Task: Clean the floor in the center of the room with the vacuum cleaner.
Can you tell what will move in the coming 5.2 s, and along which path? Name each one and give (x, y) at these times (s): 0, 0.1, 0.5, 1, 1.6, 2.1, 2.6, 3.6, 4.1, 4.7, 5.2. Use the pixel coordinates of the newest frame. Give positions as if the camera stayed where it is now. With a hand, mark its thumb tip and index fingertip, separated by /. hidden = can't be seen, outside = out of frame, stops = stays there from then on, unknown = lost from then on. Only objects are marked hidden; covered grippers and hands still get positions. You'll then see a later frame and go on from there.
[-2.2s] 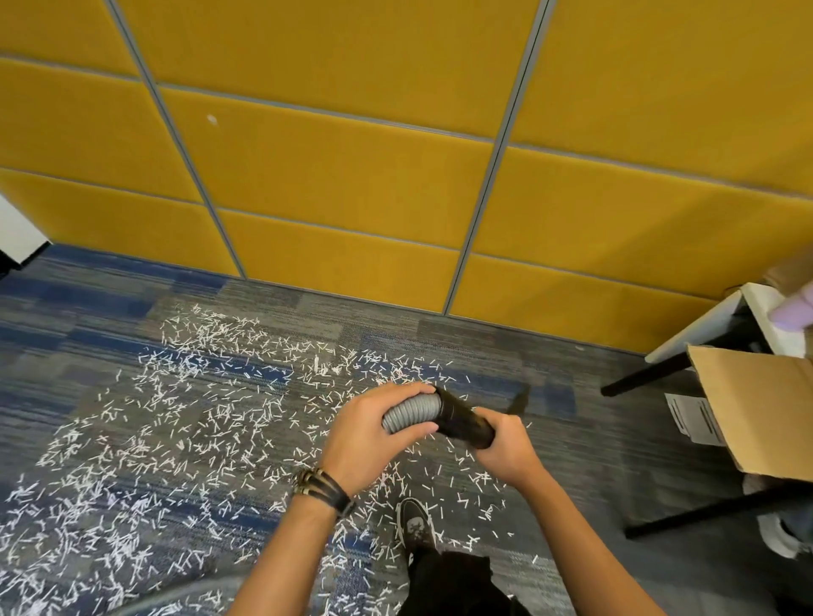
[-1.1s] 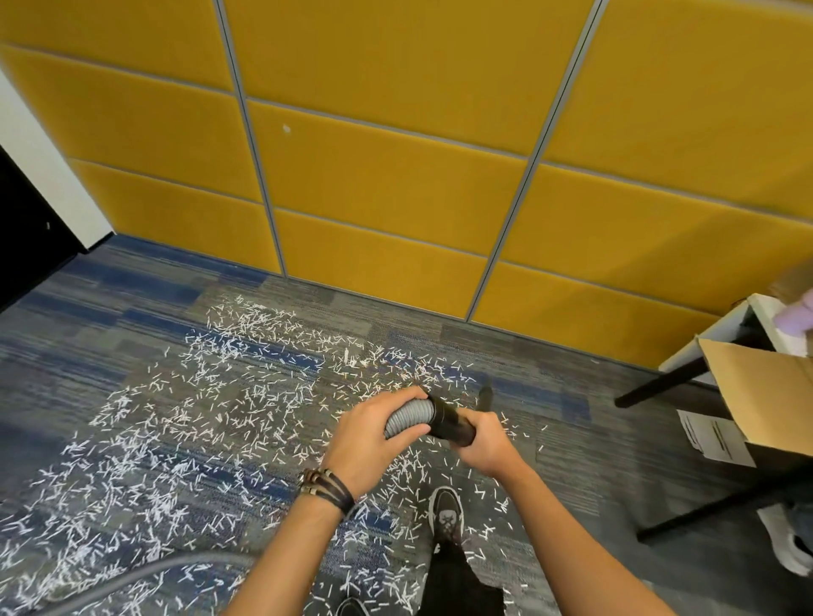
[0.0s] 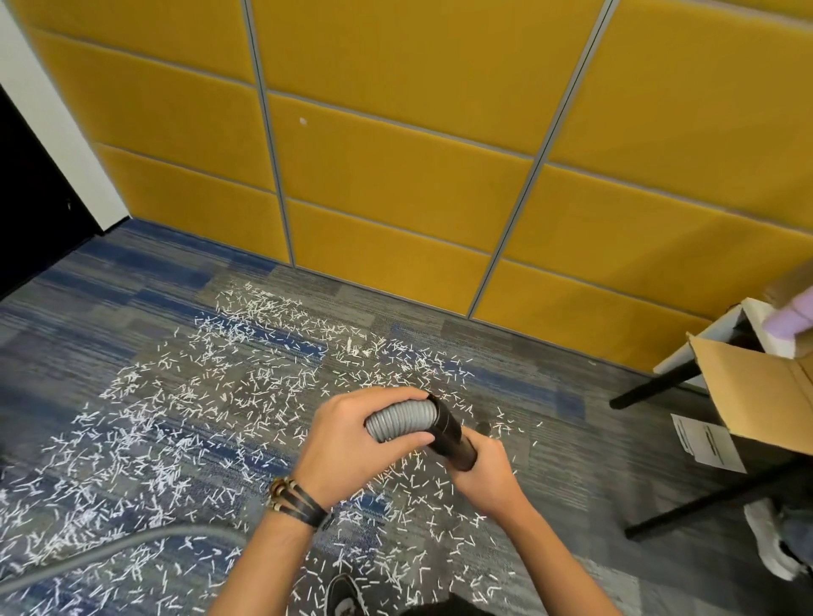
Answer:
grey vacuum hose with black wand: (446, 427) (461, 424) (512, 472) (556, 500) (546, 497) (563, 527) (577, 507) (603, 541) (577, 559) outside outside
left hand: (434, 440)/(426, 383) (449, 440)/(438, 379) (520, 499)/(509, 437) (586, 549)/(558, 468) (582, 543)/(559, 474) (605, 573)/(579, 504) (582, 540)/(583, 491) (632, 583)/(616, 517) outside/(601, 548) outside outside
right hand: (454, 466)/(441, 454) (469, 462)/(454, 449) (506, 498)/(499, 488) (534, 521)/(528, 514) (527, 521)/(520, 516) (551, 546)/(544, 542) (574, 529)/(566, 522) (584, 557)/(583, 554) (547, 577)/(543, 572) outside outside

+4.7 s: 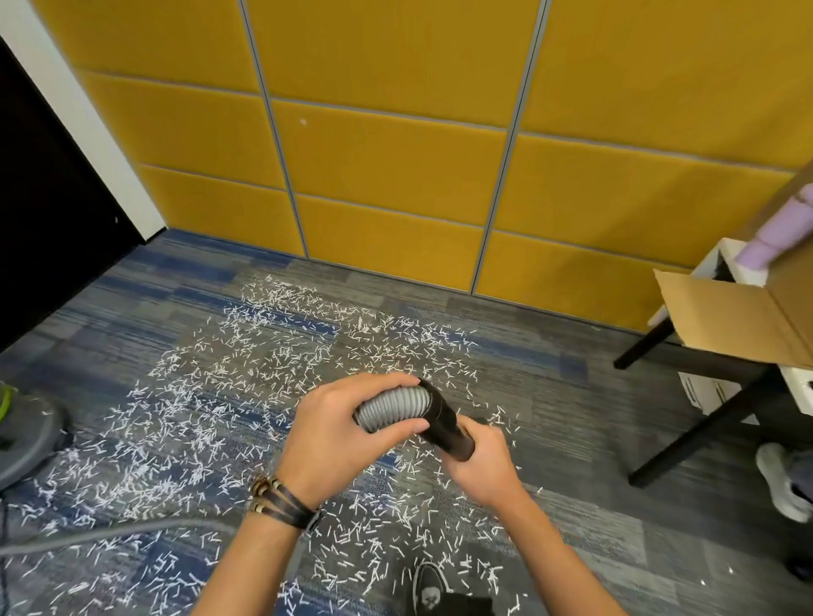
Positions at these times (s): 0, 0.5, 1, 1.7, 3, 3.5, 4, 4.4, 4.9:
grey vacuum hose with black wand: (441, 415) (418, 457) (408, 463) (417, 475) (385, 485) (350, 506) (311, 536) (306, 567) (294, 580)
left hand: (424, 425)/(416, 377) (385, 476)/(392, 419) (380, 485)/(379, 430) (386, 498)/(385, 449) (344, 507)/(344, 457) (288, 546)/(289, 480) (225, 593)/(233, 528) outside/(240, 540) outside/(219, 556)
right hand: (445, 453)/(439, 445) (424, 483)/(423, 484) (416, 487)/(413, 486) (434, 501)/(426, 498) (410, 514)/(401, 510) (385, 528)/(373, 516) (355, 556)/(344, 550) (347, 584)/(339, 581) (337, 590)/(320, 574)

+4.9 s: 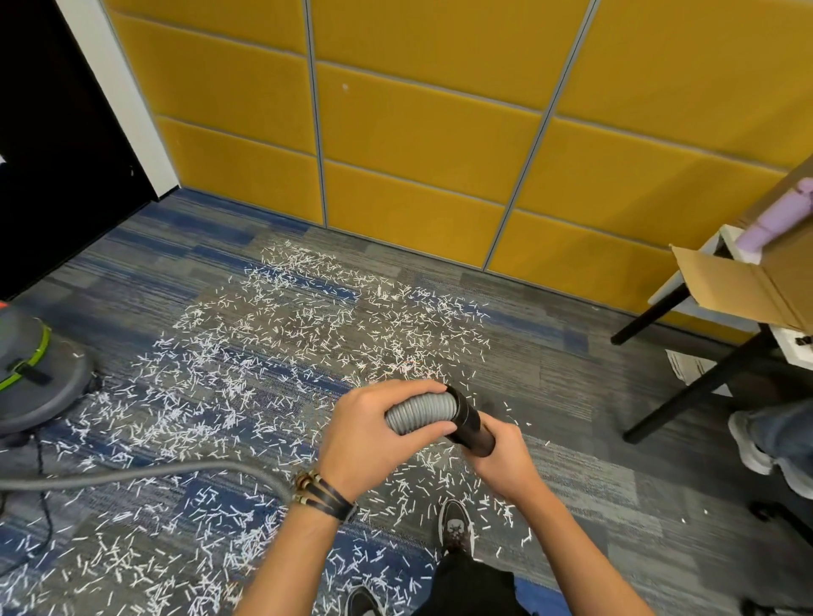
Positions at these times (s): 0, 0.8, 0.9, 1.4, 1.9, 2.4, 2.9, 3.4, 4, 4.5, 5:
grey vacuum hose with black wand: (466, 419) (478, 437) (479, 443) (480, 451) (456, 439) (458, 441) (482, 459) (533, 527) (539, 583) outside outside
left hand: (455, 426)/(444, 377) (469, 446)/(458, 401) (469, 452)/(460, 406) (468, 455)/(460, 408) (440, 446)/(429, 398) (445, 445)/(435, 393) (486, 468)/(469, 417) (544, 572)/(523, 506) outside/(541, 575) outside/(561, 608) outside
right hand: (468, 450)/(457, 436) (479, 463)/(471, 454) (481, 471)/(472, 460) (489, 489)/(479, 477) (453, 474)/(448, 468) (447, 481)/(447, 477) (466, 495)/(465, 485) (527, 548)/(516, 536) (520, 594)/(515, 592) (518, 613)/(522, 612) outside

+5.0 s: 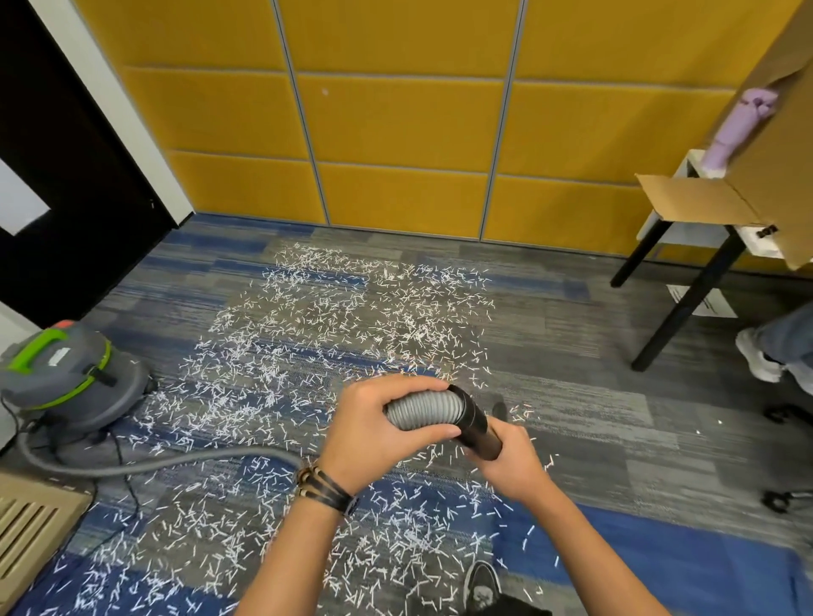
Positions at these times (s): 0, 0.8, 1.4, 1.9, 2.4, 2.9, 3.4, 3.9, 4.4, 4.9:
grey vacuum hose with black wand: (471, 419) (463, 422) (448, 430) (446, 442) (416, 445) (428, 445) (475, 467) (416, 462) (371, 508) (349, 532)
left hand: (458, 429)/(448, 382) (439, 436)/(430, 386) (418, 445)/(411, 396) (419, 457)/(414, 402) (376, 465)/(369, 407) (385, 466)/(379, 411) (445, 485)/(443, 434) (373, 479)/(372, 422) (311, 545)/(321, 467) (279, 577)/(288, 498)
right hand: (472, 451)/(471, 447) (471, 460)/(461, 447) (466, 466)/(456, 455) (459, 477)/(451, 467) (430, 483)/(424, 475) (453, 483)/(442, 475) (493, 500)/(483, 490) (434, 498)/(430, 493) (396, 533)/(389, 525) (379, 558)/(363, 553)

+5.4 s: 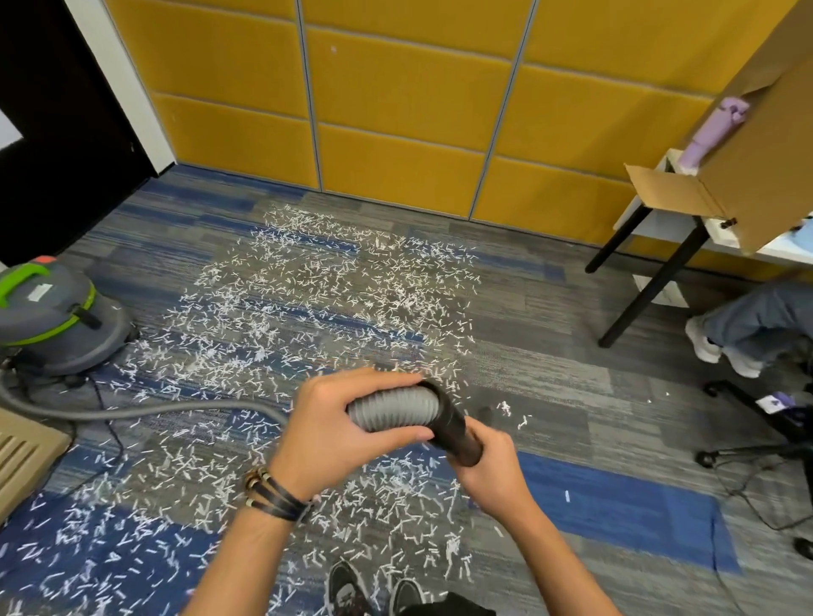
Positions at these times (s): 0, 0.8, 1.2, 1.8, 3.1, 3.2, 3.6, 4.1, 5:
grey vacuum hose with black wand: (448, 419) (509, 471) (516, 466) (509, 481) (430, 501) (424, 513) (407, 523) (395, 544) (396, 572)
left hand: (429, 432)/(420, 371) (519, 497)/(499, 445) (519, 497)/(505, 434) (504, 510)/(492, 447) (407, 532)/(400, 459) (394, 546)/(389, 468) (383, 569)/(382, 488) (357, 600)/(365, 507) outside/(360, 540)
right hand: (453, 458)/(443, 444) (508, 497)/(501, 492) (518, 488)/(510, 482) (512, 512)/(504, 506) (419, 528)/(434, 533) (416, 542)/(429, 551) (407, 543)/(407, 549) (398, 564)/(402, 571) (401, 594)/(407, 598)

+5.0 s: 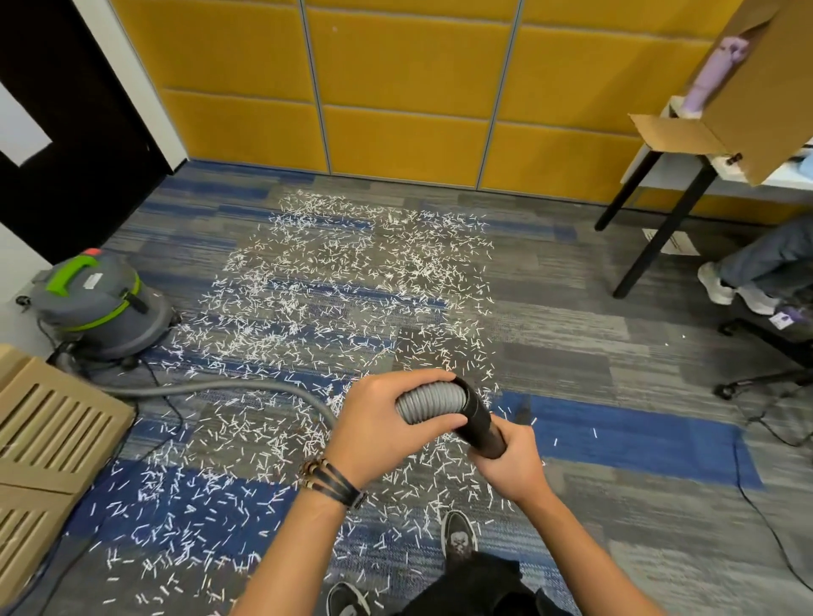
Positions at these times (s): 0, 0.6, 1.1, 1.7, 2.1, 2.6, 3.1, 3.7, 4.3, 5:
grey vacuum hose with black wand: (475, 415) (417, 410) (414, 447) (408, 467) (444, 445) (502, 399) (473, 358) (402, 344) (316, 428) (325, 460)
left hand: (465, 419)/(454, 374) (389, 419)/(380, 370) (384, 461)/(381, 411) (372, 476)/(371, 430) (420, 449)/(420, 403) (475, 399)/(481, 360) (460, 338)/(460, 311) (378, 329)/(379, 295) (267, 435)/(277, 383) (271, 469)/(286, 414)
right hand: (473, 452)/(480, 450) (427, 453)/(430, 451) (413, 475)/(415, 475) (422, 503)/(422, 501) (453, 484)/(454, 481) (510, 434)/(511, 428) (479, 407)/(480, 401) (411, 391)/(420, 390) (334, 463)/(330, 464) (340, 497)/(341, 498)

